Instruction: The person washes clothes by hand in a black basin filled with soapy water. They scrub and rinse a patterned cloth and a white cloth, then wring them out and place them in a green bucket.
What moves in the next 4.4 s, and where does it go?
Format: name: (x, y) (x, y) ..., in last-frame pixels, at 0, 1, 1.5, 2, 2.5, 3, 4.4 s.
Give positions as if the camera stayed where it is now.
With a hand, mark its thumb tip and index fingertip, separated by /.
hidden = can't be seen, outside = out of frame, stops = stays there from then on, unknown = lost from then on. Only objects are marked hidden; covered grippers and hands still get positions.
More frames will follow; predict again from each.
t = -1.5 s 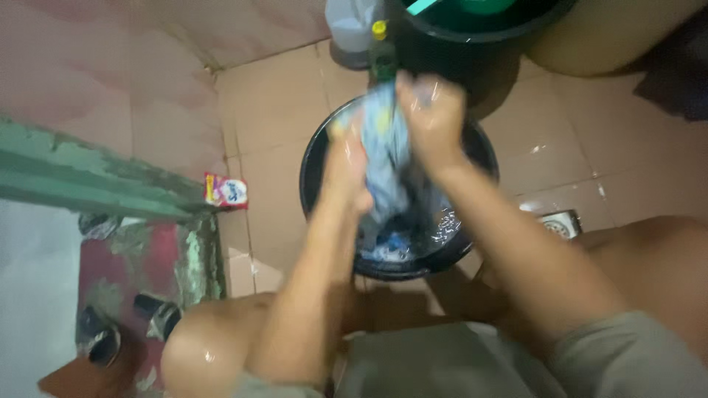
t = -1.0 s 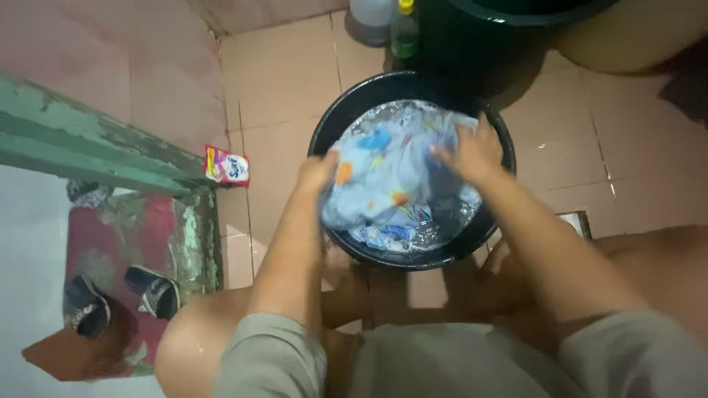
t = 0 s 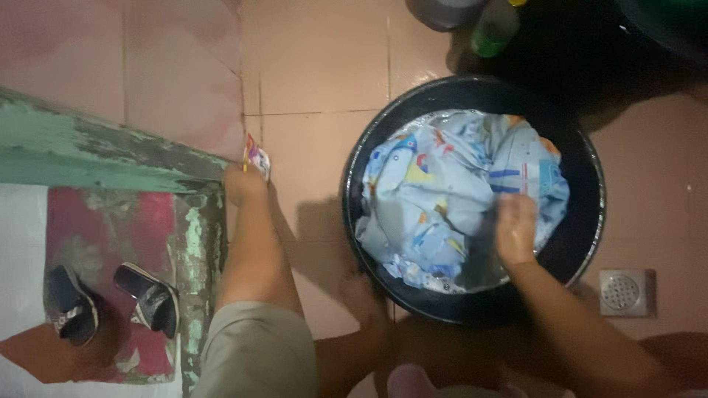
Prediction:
light blue patterned cloth: (456, 193) (458, 228) (444, 190) (473, 219) (473, 219) (460, 189) (529, 227)
pink Surf detergent sachet: (256, 158) (564, 155) (582, 149) (559, 119) (323, 120) (251, 162) (252, 175)
left hand: (255, 160)/(247, 168) (444, 133)/(446, 132) (365, 169)/(364, 165) (394, 155)/(390, 147) (311, 141)/(309, 135) (250, 177)/(253, 174) (433, 157)/(457, 151)
right hand: (499, 208)/(504, 203) (556, 156)/(549, 135) (557, 142)/(567, 130) (566, 128)/(539, 127) (424, 196)/(416, 212) (487, 245)/(480, 250) (439, 180)/(443, 173)

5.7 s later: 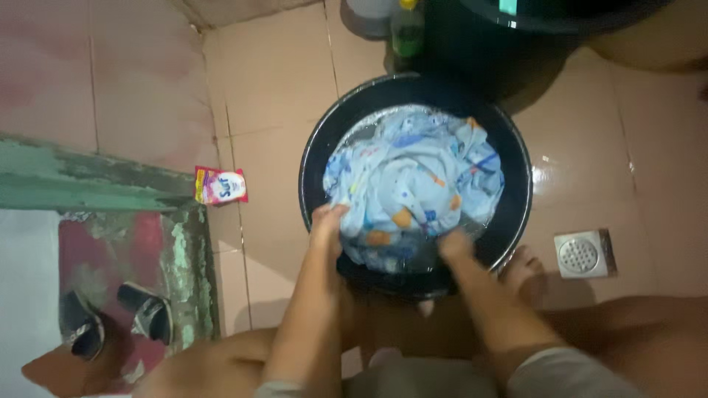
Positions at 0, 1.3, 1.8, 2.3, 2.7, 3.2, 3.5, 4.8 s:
light blue patterned cloth: (409, 186) (428, 206) (439, 220) (434, 199) (414, 188) (424, 191) (423, 193) (442, 198)
left hand: (344, 204)/(344, 202) (383, 165)/(397, 163) (383, 151)/(413, 148) (393, 178)/(406, 179) (385, 191)/(363, 185) (368, 135)/(380, 126) (335, 153)/(383, 146) (379, 172)/(402, 171)
right hand: (438, 234)/(437, 239) (382, 200)/(381, 192) (466, 130)/(460, 121) (390, 200)/(385, 192) (450, 196)/(467, 171) (432, 195)/(447, 164) (438, 152)/(427, 147) (372, 193)/(372, 182)

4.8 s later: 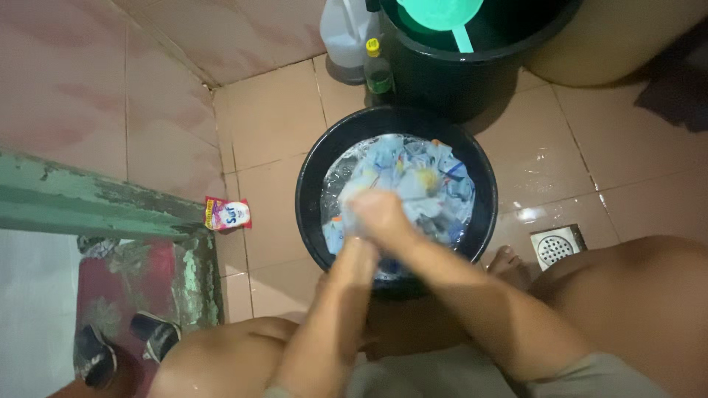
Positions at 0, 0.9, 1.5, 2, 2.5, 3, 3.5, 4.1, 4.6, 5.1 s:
light blue patterned cloth: (404, 190) (388, 177) (397, 200) (406, 202) (390, 202) (409, 197) (402, 205) (393, 186) (404, 195) (405, 209)
left hand: (363, 186)/(384, 184) (328, 163)/(358, 156) (372, 172)/(384, 172) (381, 181)/(387, 179) (310, 157)/(337, 152) (366, 185)/(384, 187) (389, 193)/(388, 184) (341, 173)/(364, 170) (372, 184)/(389, 188) (401, 197)/(403, 184)
right hand: (357, 202)/(357, 193) (426, 160)/(394, 167) (396, 178)/(396, 184) (410, 178)/(422, 138) (412, 154)/(397, 152) (359, 199)/(354, 196) (408, 165)/(424, 131) (377, 176)/(373, 166) (353, 211)/(357, 211) (413, 178)/(417, 129)

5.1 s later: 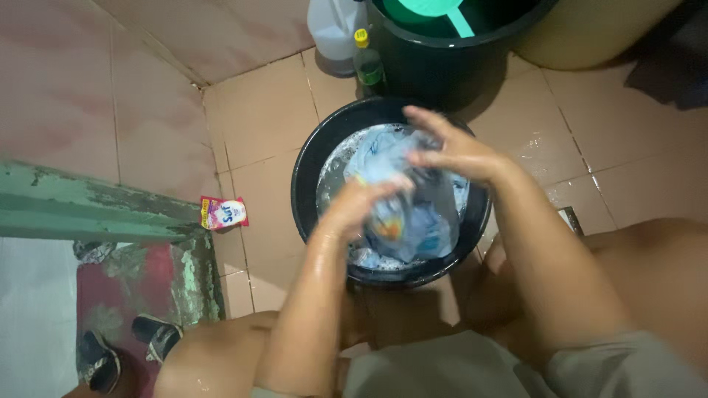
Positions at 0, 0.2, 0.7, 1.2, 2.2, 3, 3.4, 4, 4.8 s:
light blue patterned cloth: (400, 199) (369, 187) (403, 182) (385, 193) (408, 182) (380, 189) (384, 193) (392, 197) (392, 191)
left hand: (397, 187)/(398, 174) (316, 151)/(331, 140) (366, 178)/(386, 176) (355, 153)/(374, 153) (366, 173)/(388, 181) (344, 162)/(355, 145) (322, 170)/(348, 164) (347, 164)/(358, 172) (351, 190)/(371, 184)
right hand: (408, 167)/(410, 117) (388, 214)/(394, 162) (362, 172)/(374, 170) (399, 150)/(408, 157) (367, 196)/(366, 192) (397, 202)/(393, 144) (387, 150)/(370, 154) (363, 170)/(364, 174) (334, 197)/(341, 196)

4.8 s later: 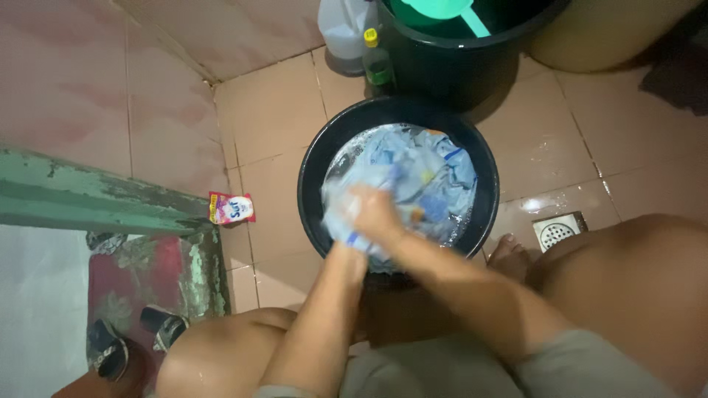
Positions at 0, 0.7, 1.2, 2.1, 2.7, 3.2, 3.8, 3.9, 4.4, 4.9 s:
light blue patterned cloth: (398, 190) (401, 201) (404, 196) (405, 200) (384, 145) (381, 147) (404, 171) (404, 168) (400, 178) (398, 171)
left hand: (357, 188)/(377, 183) (371, 166)/(384, 166) (366, 181)/(363, 177) (382, 171)/(391, 165) (367, 165)/(378, 160) (347, 111)/(349, 118) (413, 235)/(405, 228) (405, 230)/(398, 222) (406, 253)/(403, 249) (365, 149)/(386, 158)
right hand: (340, 195)/(347, 194) (393, 183)/(391, 159) (380, 262)/(379, 260) (364, 188)/(358, 179) unknown

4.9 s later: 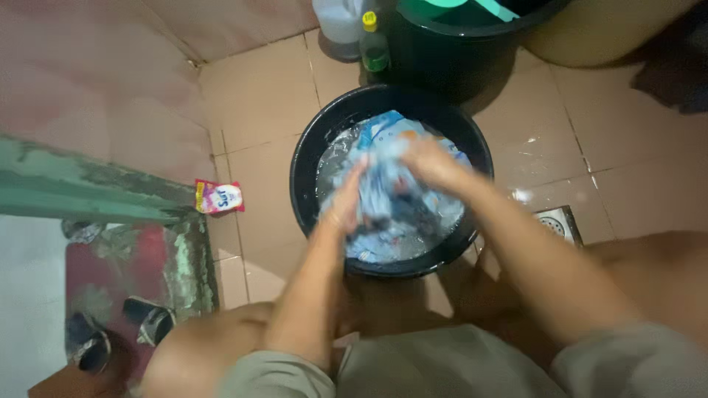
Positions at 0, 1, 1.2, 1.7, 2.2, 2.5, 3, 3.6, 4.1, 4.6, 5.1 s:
light blue patterned cloth: (396, 188) (387, 207) (391, 211) (383, 213) (383, 219) (397, 242) (372, 208) (402, 218) (369, 209) (397, 213) (393, 220)
left hand: (363, 164)/(384, 174) (321, 160)/(352, 157) (348, 191)/(384, 188) (355, 175)/(370, 175) (290, 160)/(360, 174) (335, 178)/(388, 182) (273, 159)/(312, 147) (375, 185)/(397, 187) (300, 161)/(312, 140) (338, 191)/(370, 183) (359, 169)/(380, 177)
right hand: (399, 163)/(395, 168) (380, 163)/(371, 143) (347, 190)/(351, 183) (395, 195)/(397, 176) (390, 174)/(386, 172) (354, 179)/(347, 162) (388, 168)/(375, 142) (351, 206)/(357, 191) (370, 213)/(369, 171) (339, 209)/(341, 192) (386, 176)/(392, 185)

